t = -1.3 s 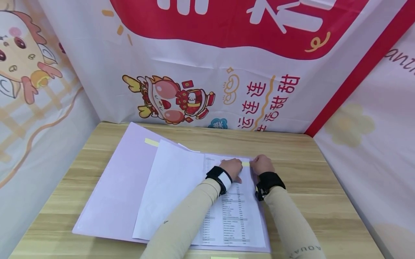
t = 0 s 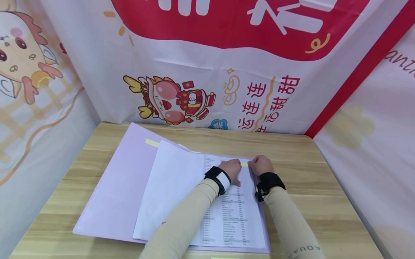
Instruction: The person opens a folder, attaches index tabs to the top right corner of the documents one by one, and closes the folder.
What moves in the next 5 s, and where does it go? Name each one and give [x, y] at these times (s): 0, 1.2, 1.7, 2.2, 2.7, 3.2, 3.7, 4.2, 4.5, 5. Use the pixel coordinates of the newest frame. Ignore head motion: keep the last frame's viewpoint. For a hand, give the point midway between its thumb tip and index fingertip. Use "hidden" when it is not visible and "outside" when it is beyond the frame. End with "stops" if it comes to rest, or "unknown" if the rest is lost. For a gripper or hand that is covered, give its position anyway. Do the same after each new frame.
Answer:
printed document page: [233, 207] [233, 207] [233, 207] [233, 207] [233, 207] [233, 207] [233, 207] [235, 200] stops
left hand: [236, 178] [236, 181] [236, 193] [239, 211] [235, 217] [234, 220] [234, 220] [233, 217] [236, 222] [244, 231]
right hand: [247, 165] [248, 165] [250, 162] [252, 169] [261, 195] [263, 224] [262, 225] [255, 217] [252, 215] [249, 208]

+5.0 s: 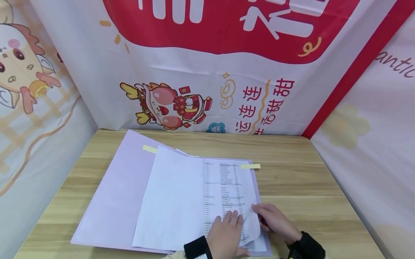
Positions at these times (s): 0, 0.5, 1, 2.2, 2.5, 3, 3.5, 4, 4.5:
printed document page: [231, 201] [231, 201] [226, 195] [175, 198] stops
yellow index tab: [250, 166] [250, 166] [249, 152] [151, 150] [150, 150] [150, 153] [149, 154] stops
left hand: [244, 234] [237, 222] [226, 210] [151, 216] [153, 223] [150, 231] [152, 228] [154, 222] [175, 218]
right hand: [247, 211] [252, 205] [229, 186] [187, 190] [181, 194] [179, 197] [179, 199] [187, 193] [211, 203]

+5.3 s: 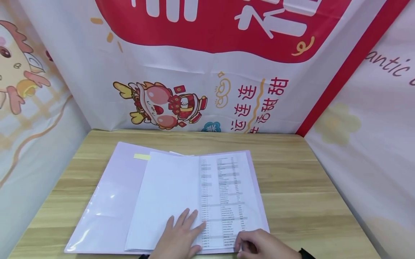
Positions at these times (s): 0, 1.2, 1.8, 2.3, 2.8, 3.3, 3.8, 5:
yellow sticky tab pad: hidden hidden hidden [224, 258] [224, 258] outside [229, 254] [225, 212]
right hand: [233, 253] [235, 257] [237, 258] outside outside outside [234, 256] [226, 213]

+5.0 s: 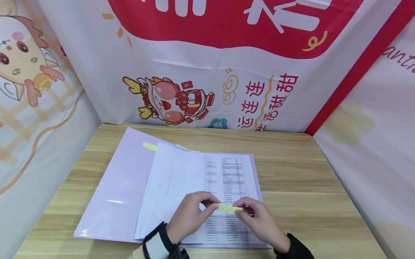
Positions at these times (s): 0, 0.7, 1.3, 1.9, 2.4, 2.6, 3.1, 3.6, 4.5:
yellow sticky tab pad: [229, 209] [229, 207] [219, 196] [220, 201] [222, 204] [223, 202] [225, 206] [225, 203] [213, 204]
left hand: [218, 204] [222, 211] [217, 198] [214, 190] [212, 193] [211, 194] [215, 197] [214, 197] [215, 191]
right hand: [230, 210] [227, 198] [224, 204] [223, 211] [228, 209] [227, 207] [229, 203] [229, 197] [227, 202]

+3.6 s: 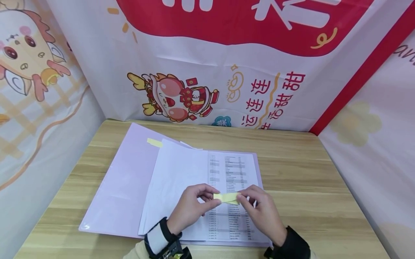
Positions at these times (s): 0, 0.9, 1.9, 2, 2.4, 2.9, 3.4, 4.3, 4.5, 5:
yellow index tab: [226, 197] [223, 203] [226, 200] [227, 200] [231, 200] [235, 200] [238, 202] [249, 197] [248, 197] [246, 199]
yellow sticky tab pad: [229, 202] [217, 203] [226, 207] [226, 206] [222, 205] [221, 204] [220, 205] [221, 214] [226, 231] [227, 253]
left hand: [218, 196] [219, 189] [223, 204] [223, 203] [220, 205] [218, 206] [218, 207] [220, 216] [224, 234] [227, 255]
right hand: [232, 196] [231, 202] [234, 202] [234, 202] [236, 202] [242, 202] [246, 202] [257, 198] stops

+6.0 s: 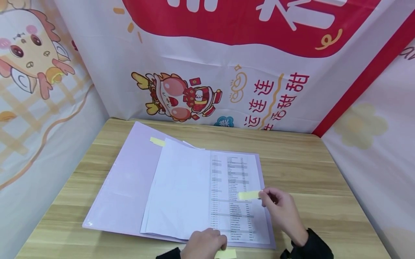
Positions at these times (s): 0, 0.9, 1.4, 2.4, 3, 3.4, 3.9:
yellow index tab: [250, 195] [262, 162] [261, 157] [257, 159] stops
left hand: [225, 258] [237, 164] [240, 166] [246, 171] [247, 173] stops
right hand: [257, 195] [268, 164] [265, 158] [261, 160] stops

